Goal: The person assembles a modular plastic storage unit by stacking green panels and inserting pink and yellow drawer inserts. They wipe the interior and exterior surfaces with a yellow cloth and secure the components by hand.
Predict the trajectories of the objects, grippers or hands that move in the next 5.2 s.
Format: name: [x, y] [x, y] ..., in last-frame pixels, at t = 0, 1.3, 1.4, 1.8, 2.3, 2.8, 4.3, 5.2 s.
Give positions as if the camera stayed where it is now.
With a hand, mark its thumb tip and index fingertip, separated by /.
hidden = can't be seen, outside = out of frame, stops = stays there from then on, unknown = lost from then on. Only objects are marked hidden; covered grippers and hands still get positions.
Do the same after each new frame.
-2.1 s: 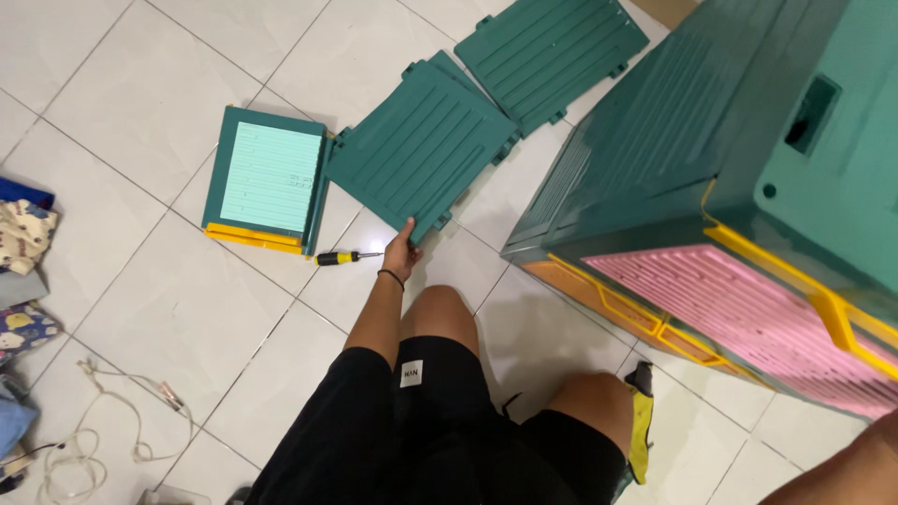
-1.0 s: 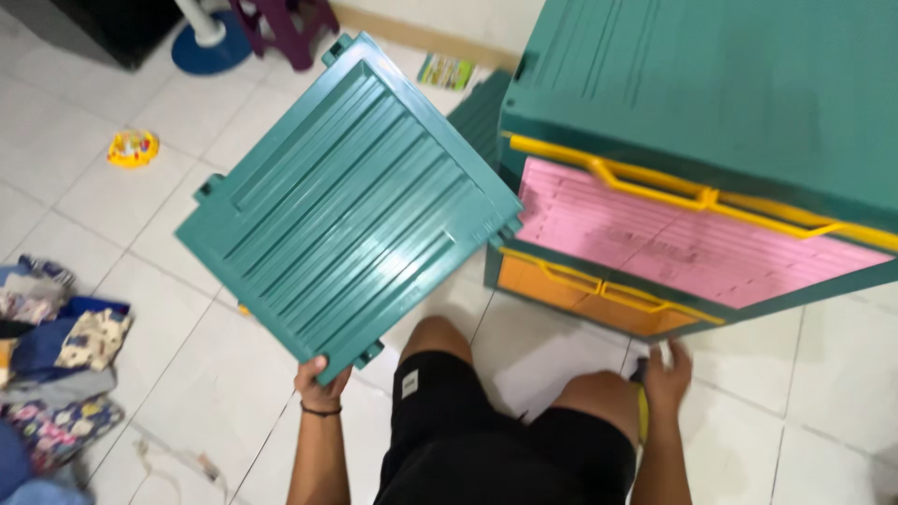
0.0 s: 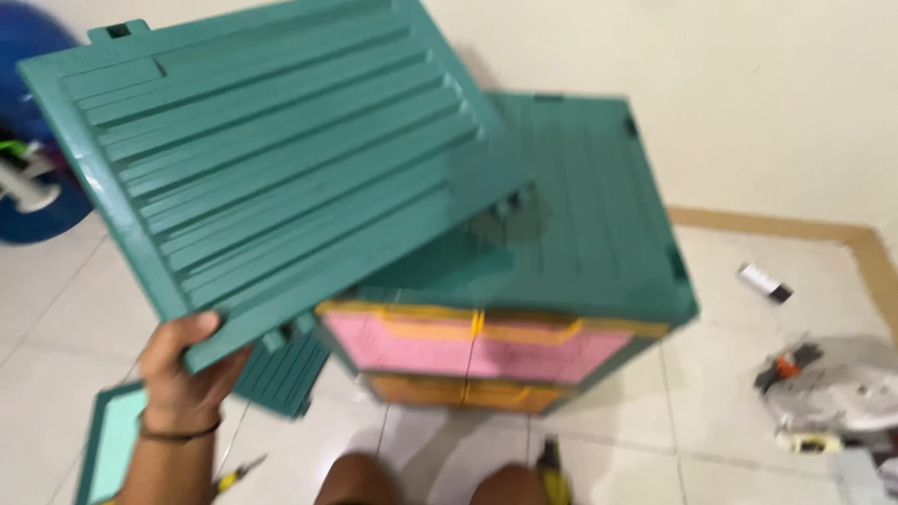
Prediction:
green ribbed plastic panel: [281, 161] [414, 153] [419, 143] [437, 85] [518, 111] [534, 93] [530, 124] [529, 127]
yellow and gray cloth: [553, 478] [543, 190] [551, 185] [584, 100] [615, 133] [616, 111] [584, 151] [586, 165]
left hand: [209, 320]/[232, 268] [319, 249]/[280, 192] [322, 241]/[280, 180] [347, 180]/[352, 137] [439, 161]/[405, 128] [469, 148]/[462, 119] [493, 192]/[463, 151] [490, 205]/[465, 149]
right hand: [568, 454]/[606, 445] [561, 230]/[544, 196] [561, 229]/[545, 192] [559, 166]/[553, 114] [595, 166]/[601, 135] [594, 125]/[599, 108] [534, 150]/[540, 142] [541, 166]/[545, 154]

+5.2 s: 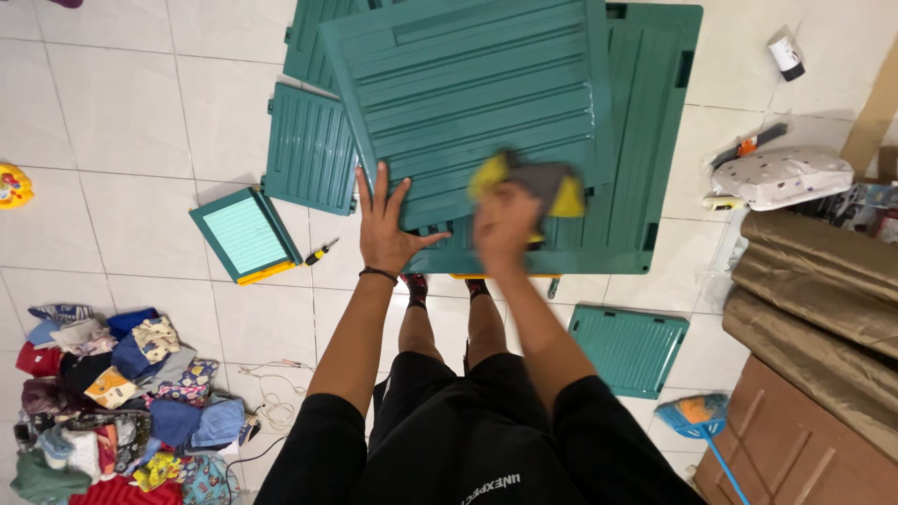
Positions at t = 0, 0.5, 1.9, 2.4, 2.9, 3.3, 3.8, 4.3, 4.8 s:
green ribbed plastic panel: [470, 105] [473, 101] [479, 102] [480, 109] [486, 109] [495, 114] [506, 127] [628, 282] [603, 219]
yellow and gray cloth: [528, 185] [562, 131] [441, 125] [573, 52] [512, 24] [561, 18] [419, 111] [630, 308] [605, 243]
left hand: [443, 241]/[407, 183] [447, 237]/[397, 179] [434, 206]/[376, 149] [453, 231]/[387, 151] [452, 231]/[399, 154] [453, 234]/[398, 155] [460, 243]/[382, 170] [548, 353]/[514, 264] [530, 303]/[485, 222]
right hand: [484, 203]/[488, 186] [519, 153]/[524, 136] [407, 182]/[396, 154] [526, 56]/[539, 20] [471, 49]/[472, 22] [512, 38]/outside [395, 173]/[378, 149] [592, 328]/[599, 315] [559, 248]/[563, 236]

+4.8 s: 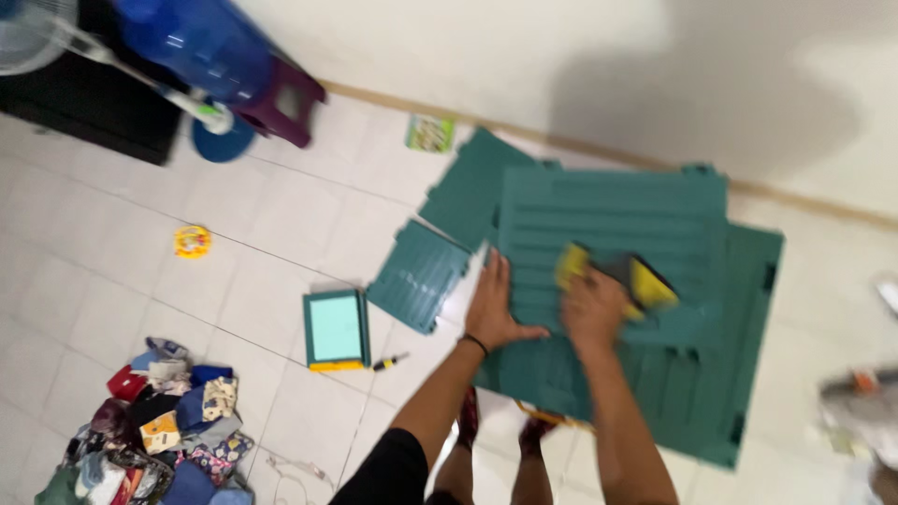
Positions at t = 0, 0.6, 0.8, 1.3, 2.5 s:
green ribbed plastic panel: [612, 257] [500, 179] [501, 175] [509, 175] [522, 185]
yellow and gray cloth: [615, 279] [598, 188] [635, 186] [475, 154] [625, 141]
left hand: [543, 337]/[500, 258] [472, 289]/[402, 217] [473, 286]/[402, 214] [474, 290]/[427, 217] [478, 290]/[433, 217]
right hand: [571, 284]/[574, 272] [558, 218]/[568, 200] [596, 205]/[607, 183] [449, 201]/[448, 177] [585, 150]/[607, 118]

